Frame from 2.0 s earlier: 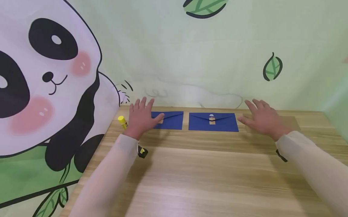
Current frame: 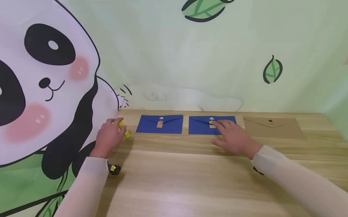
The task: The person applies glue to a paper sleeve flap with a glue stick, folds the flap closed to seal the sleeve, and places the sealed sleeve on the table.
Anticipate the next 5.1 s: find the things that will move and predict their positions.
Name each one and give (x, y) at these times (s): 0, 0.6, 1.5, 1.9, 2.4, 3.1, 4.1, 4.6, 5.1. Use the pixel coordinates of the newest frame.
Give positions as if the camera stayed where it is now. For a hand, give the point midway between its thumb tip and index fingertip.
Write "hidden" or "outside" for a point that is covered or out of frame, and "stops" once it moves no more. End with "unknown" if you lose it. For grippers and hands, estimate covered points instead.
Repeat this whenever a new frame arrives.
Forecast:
yellow glue stick: (126, 132) (127, 133) (159, 134) (172, 140) (189, 152) (192, 157) stops
yellow glue stick cap: (121, 125) (120, 126) (149, 131) (161, 136) (176, 148) (178, 154) (177, 158) stops
left hand: (126, 120) (125, 125) (153, 130) (164, 135) (177, 145) (179, 151) (178, 155) stops
right hand: (207, 129) (209, 134) (202, 138) (195, 143) (189, 151) (192, 157) stops

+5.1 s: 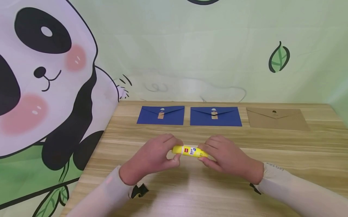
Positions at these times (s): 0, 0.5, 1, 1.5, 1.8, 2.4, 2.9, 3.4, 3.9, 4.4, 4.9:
yellow glue stick: (193, 151) (194, 152) (194, 153) (196, 151) (196, 151) (196, 151) (198, 149) (207, 149) (214, 150) (218, 148) (219, 148)
yellow glue stick cap: (177, 149) (177, 150) (177, 150) (181, 148) (181, 147) (180, 148) (171, 145) (150, 138) (129, 135) (122, 141) (122, 141)
left hand: (178, 147) (177, 147) (178, 147) (181, 145) (181, 146) (179, 146) (172, 143) (152, 138) (133, 134) (126, 138) (127, 138)
right hand: (196, 149) (196, 150) (197, 150) (191, 149) (193, 151) (194, 151) (197, 151) (204, 150) (211, 149) (215, 150) (215, 149)

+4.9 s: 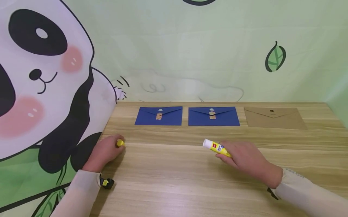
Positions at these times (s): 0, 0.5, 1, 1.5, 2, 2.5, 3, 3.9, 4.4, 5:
yellow glue stick: (217, 148) (218, 142) (213, 139) (211, 152) (209, 150) (207, 152) (206, 150) (206, 154) (202, 151) (205, 156)
left hand: (126, 139) (135, 128) (181, 136) (206, 148) (203, 147) (203, 149) (200, 148) (201, 150) (199, 149) (202, 152)
right hand: (213, 149) (214, 145) (205, 140) (203, 148) (210, 149) (210, 150) (210, 144) (212, 144) (211, 146) (210, 146)

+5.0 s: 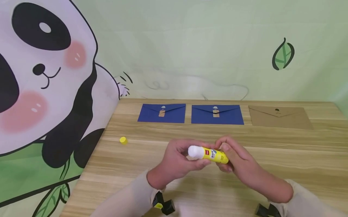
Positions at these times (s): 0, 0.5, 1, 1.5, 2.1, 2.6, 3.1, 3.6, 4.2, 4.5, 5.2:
yellow glue stick: (209, 154) (212, 153) (214, 149) (220, 147) (223, 146) (224, 146) (227, 148) (229, 148) (231, 148) stops
blue paper envelope: (162, 113) (162, 113) (162, 113) (162, 113) (162, 113) (162, 116) (164, 127) (171, 141) (189, 147) (199, 155) (203, 154)
left hand: (205, 151) (206, 148) (203, 148) (171, 125) (156, 119) (155, 121) (155, 132) (160, 141) (172, 149) (179, 154) (182, 152)
right hand: (214, 145) (210, 149) (214, 146) (220, 144) (224, 143) (224, 143) (227, 145) (228, 145) (230, 145) (232, 145) (233, 143)

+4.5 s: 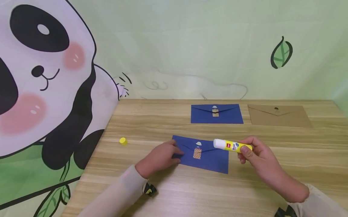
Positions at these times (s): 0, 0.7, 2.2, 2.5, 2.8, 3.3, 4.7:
yellow glue stick: (232, 146) (233, 146) (231, 146) (232, 146) (232, 146) (232, 146) (218, 152)
left hand: (179, 154) (182, 151) (184, 150) (184, 149) (184, 148) (185, 147) (182, 137)
right hand: (231, 144) (233, 142) (230, 143) (231, 143) (231, 143) (231, 143) (218, 146)

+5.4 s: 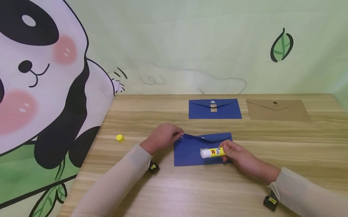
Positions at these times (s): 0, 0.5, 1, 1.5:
left hand: (180, 133) (179, 130) (179, 132) (180, 143)

